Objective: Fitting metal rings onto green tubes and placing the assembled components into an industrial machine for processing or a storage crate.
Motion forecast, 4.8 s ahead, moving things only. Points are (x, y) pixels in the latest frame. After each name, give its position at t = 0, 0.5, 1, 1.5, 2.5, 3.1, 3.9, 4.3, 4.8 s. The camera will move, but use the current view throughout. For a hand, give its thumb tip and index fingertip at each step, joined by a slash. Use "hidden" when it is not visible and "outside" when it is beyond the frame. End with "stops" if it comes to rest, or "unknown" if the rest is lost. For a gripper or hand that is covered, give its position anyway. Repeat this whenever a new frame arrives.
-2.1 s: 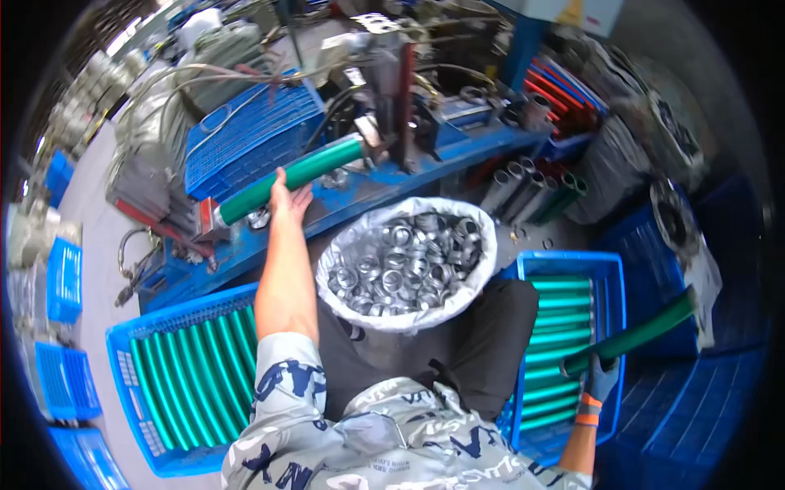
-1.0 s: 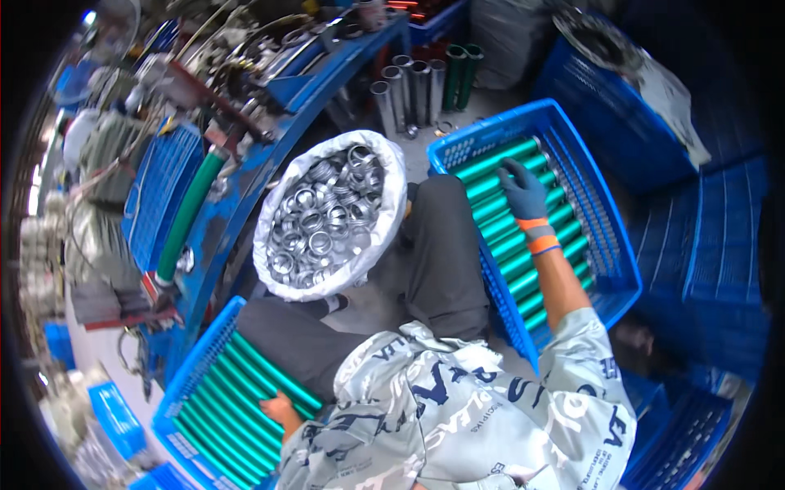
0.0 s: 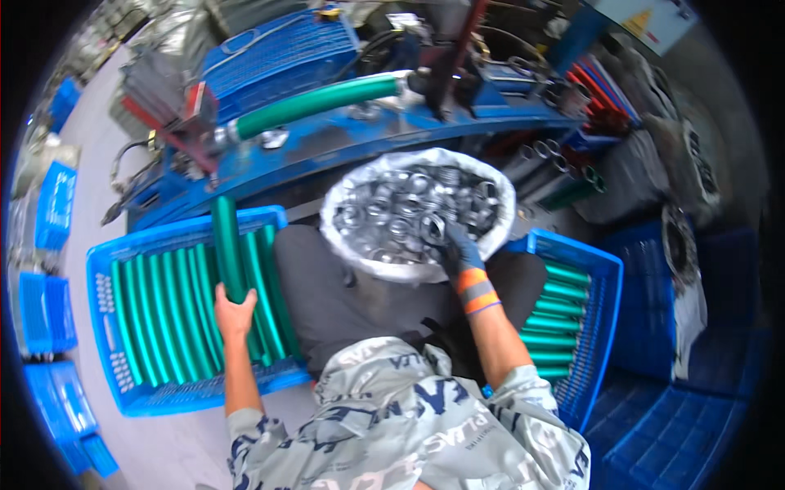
green tube: (229, 263) (353, 276) (350, 283) (340, 275) (334, 290) (330, 268) (315, 280) (311, 280) (307, 280)
threaded metal ring: (432, 228) (449, 240) (445, 252) (416, 234) (429, 255) (386, 210) (176, 309) (182, 306) (188, 309)
threaded metal ring: hidden hidden hidden (449, 226) (455, 260) (457, 249) (433, 257) (426, 253) (419, 249)
left hand: (253, 292)/(226, 284) (325, 305)/(328, 266) (310, 308)/(319, 270) (315, 308)/(314, 269) (300, 316)/(305, 281) (313, 317)/(301, 274) (268, 287)/(281, 264) (277, 285)/(289, 260) (277, 283)/(288, 262)
right hand: (452, 228)/(444, 222) (462, 251)/(454, 226) (450, 279)/(443, 239) (469, 221)/(446, 208) (437, 290)/(427, 232) (484, 224)/(439, 225) (443, 271)/(422, 217) (412, 265)/(424, 211) (405, 259)/(420, 208)

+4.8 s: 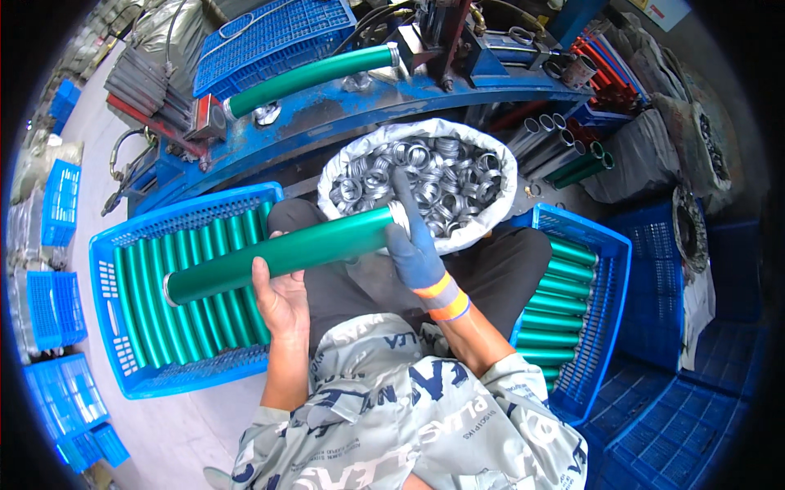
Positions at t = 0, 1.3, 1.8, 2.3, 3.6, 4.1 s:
green tube: (309, 75) (309, 75) (292, 67) (276, 38) (291, 70) outside
green tube: (282, 255) (290, 233) (254, 186) (240, 176) (223, 203) (284, 166)
threaded metal ring: (168, 289) (199, 272) (179, 256) (183, 236) (195, 291) (189, 208)
threaded metal ring: (399, 220) (380, 196) (307, 125) (283, 119) (239, 122) (381, 120)
left hand: (255, 259)/(268, 238) (244, 245)/(267, 233) (206, 214)/(228, 200) (204, 217)/(227, 197) (193, 239)/(216, 219) (259, 164)/(273, 160)
right hand: (383, 230)/(401, 177) (384, 192)/(399, 147) (331, 72)/(339, 40) (267, 144)/(273, 76) (325, 83)/(323, 45) (453, 69)/(463, 44)

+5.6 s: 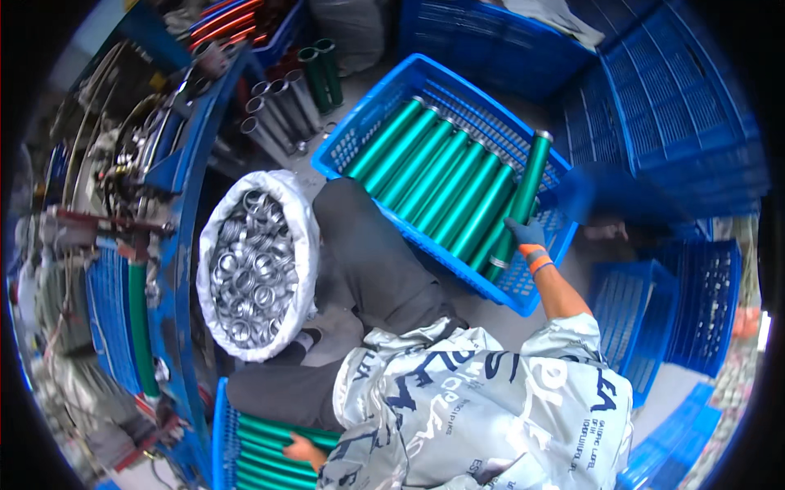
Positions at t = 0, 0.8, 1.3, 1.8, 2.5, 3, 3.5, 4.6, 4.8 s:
green tube: (521, 202) (483, 243) hidden hidden hidden hidden hidden hidden hidden
green tube: hidden (272, 454) (252, 444) (232, 415) (238, 406) (244, 418) (232, 417) (243, 443) (236, 428)
threaded metal ring: hidden hidden hidden hidden (234, 314) (236, 337) (203, 359) outside outside
threaded metal ring: hidden hidden hidden hidden hidden hidden hidden (232, 308) (223, 330)
left hand: (284, 430)/(276, 448) (291, 437)/(292, 450) (280, 453)/(270, 467) (258, 425)/(234, 429) (257, 429)/(224, 413) (262, 435)/(227, 416) (260, 435)/(219, 428) (234, 465)/(230, 447) (230, 461)/(226, 439)
right hand: (505, 217)/(513, 217) (410, 169)/(417, 157) (222, 237)/(216, 225) (231, 234)/(238, 225) (247, 319)/(226, 302) (256, 355)/(221, 321) (249, 291)/(246, 275) (235, 296)/(233, 303) (229, 314)/(219, 326)

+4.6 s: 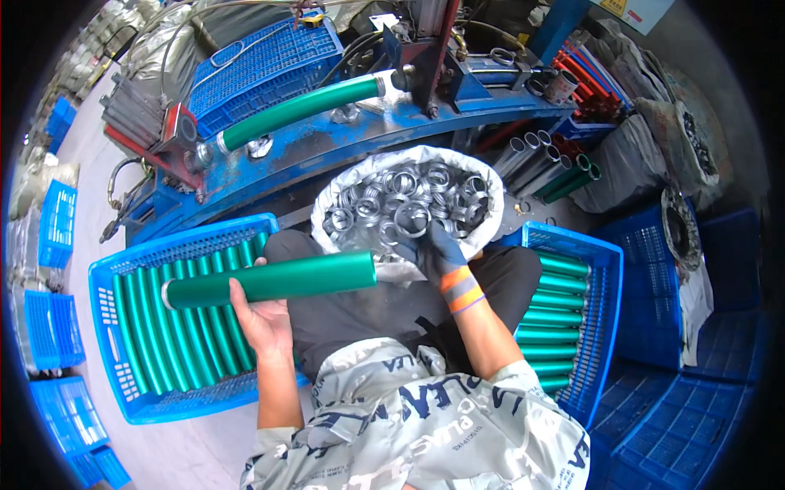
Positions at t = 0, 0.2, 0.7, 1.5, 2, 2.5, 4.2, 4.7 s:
green tube: (299, 108) (299, 108) (299, 108) (299, 108) (303, 99) (526, 42) (539, 404) (536, 378)
green tube: (270, 282) (284, 268) (282, 268) (278, 244) (230, 238) (300, 152) (295, 103) (295, 103)
threaded metal ring: (222, 142) (222, 142) (222, 142) (222, 142) (228, 130) outside (587, 399) hidden
threaded metal ring: (380, 86) (380, 86) (380, 86) (380, 86) (391, 73) hidden (489, 407) hidden
threaded metal ring: (167, 294) (184, 290) (167, 304) (210, 288) (156, 300) (198, 185) hidden hidden
threaded metal ring: (412, 219) (417, 228) (397, 240) (353, 205) (289, 168) (397, 115) hidden hidden
left hand: (235, 280)/(251, 266) (239, 274)/(258, 258) (243, 279)/(259, 259) (233, 261)/(259, 246) (193, 257)/(216, 239) (276, 151)/(292, 149) (277, 318)/(255, 325) (263, 310)/(243, 313)
right hand: (432, 221)/(412, 217) (446, 235)/(409, 219) (400, 263)/(396, 213) (386, 245)/(390, 191) (328, 104)/(326, 68) (486, 116)/(508, 86) (532, 401)/(528, 409) (535, 367)/(541, 369)

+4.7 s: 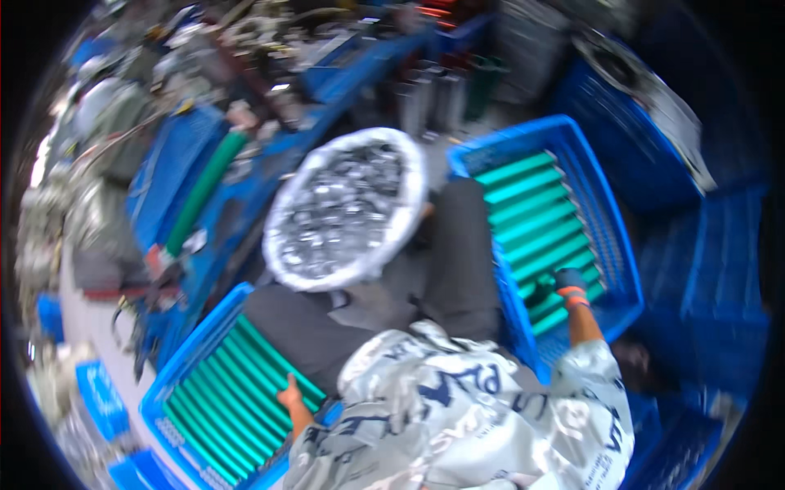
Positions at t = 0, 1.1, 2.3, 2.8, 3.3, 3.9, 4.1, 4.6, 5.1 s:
green tube: (269, 376) (250, 351) (265, 371) (270, 376) (205, 334) (222, 366) (229, 358) (236, 356) (248, 357)
threaded metal ring: hidden hidden (309, 295) (313, 296) (143, 282) (178, 367) (186, 357) (195, 425) (198, 426)
threaded metal ring: hidden hidden hidden hidden hidden hidden (333, 253) (300, 280) (308, 278)
left hand: (290, 370)/(278, 381) (270, 357)/(238, 349) (270, 387)/(252, 362) (273, 393)/(254, 367) (239, 354)/(210, 336) (250, 358)/(228, 350) (261, 354)/(236, 342) (221, 384)/(222, 363) (240, 376)/(238, 361)
right hand: (552, 277)/(561, 276) (351, 222)/(350, 214) (316, 321)/(298, 261) (318, 301)/(300, 280) (313, 234)/(300, 222) (324, 246)/(318, 236) (337, 265)/(326, 244) (308, 308)/(289, 238) (319, 293)/(298, 256)

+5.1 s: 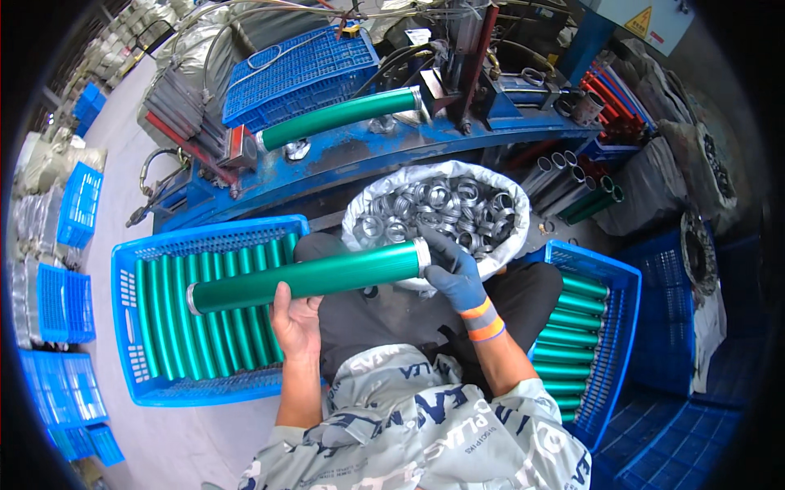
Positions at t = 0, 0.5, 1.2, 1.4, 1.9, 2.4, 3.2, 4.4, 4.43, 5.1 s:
green tube: (339, 114) (339, 114) (339, 114) (339, 114) (339, 114) (317, 110) (614, 223) (582, 378) (581, 373) (553, 424)
green tube: (308, 277) (299, 262) (285, 252) (285, 252) (274, 241) (274, 234) (341, 111) stops
threaded metal ring: (260, 141) (260, 141) (260, 141) (260, 141) (260, 141) (234, 109) (670, 139) (637, 366) (638, 361) (601, 422)
threaded metal ring: (417, 98) (417, 98) (417, 98) (417, 98) (417, 98) (458, 163) (526, 308) (523, 385) (524, 382) (505, 425)
threaded metal ring: (193, 299) (198, 293) (184, 291) (187, 291) (203, 289) (197, 282) (253, 141) hidden hidden hidden
threaded metal ring: (422, 256) (399, 238) (391, 222) (386, 224) (349, 205) (367, 202) (424, 97) hidden hidden hidden
left hand: (281, 286)/(289, 272) (273, 273)/(284, 258) (263, 272)/(272, 254) (263, 271)/(275, 256) (240, 262)/(257, 250) (257, 252)/(270, 241) (333, 107)/(337, 116) (313, 211)/(306, 205) (306, 208)/(299, 203) (320, 201)/(313, 194)
right hand: (425, 275)/(424, 232) (406, 242)/(398, 209) (394, 239)/(391, 199) (391, 224)/(383, 202) (371, 138)/(373, 121) (363, 123)/(362, 88) (576, 276)/(566, 259) (557, 380)/(563, 380) (555, 373)/(558, 376) (543, 420)/(537, 432)

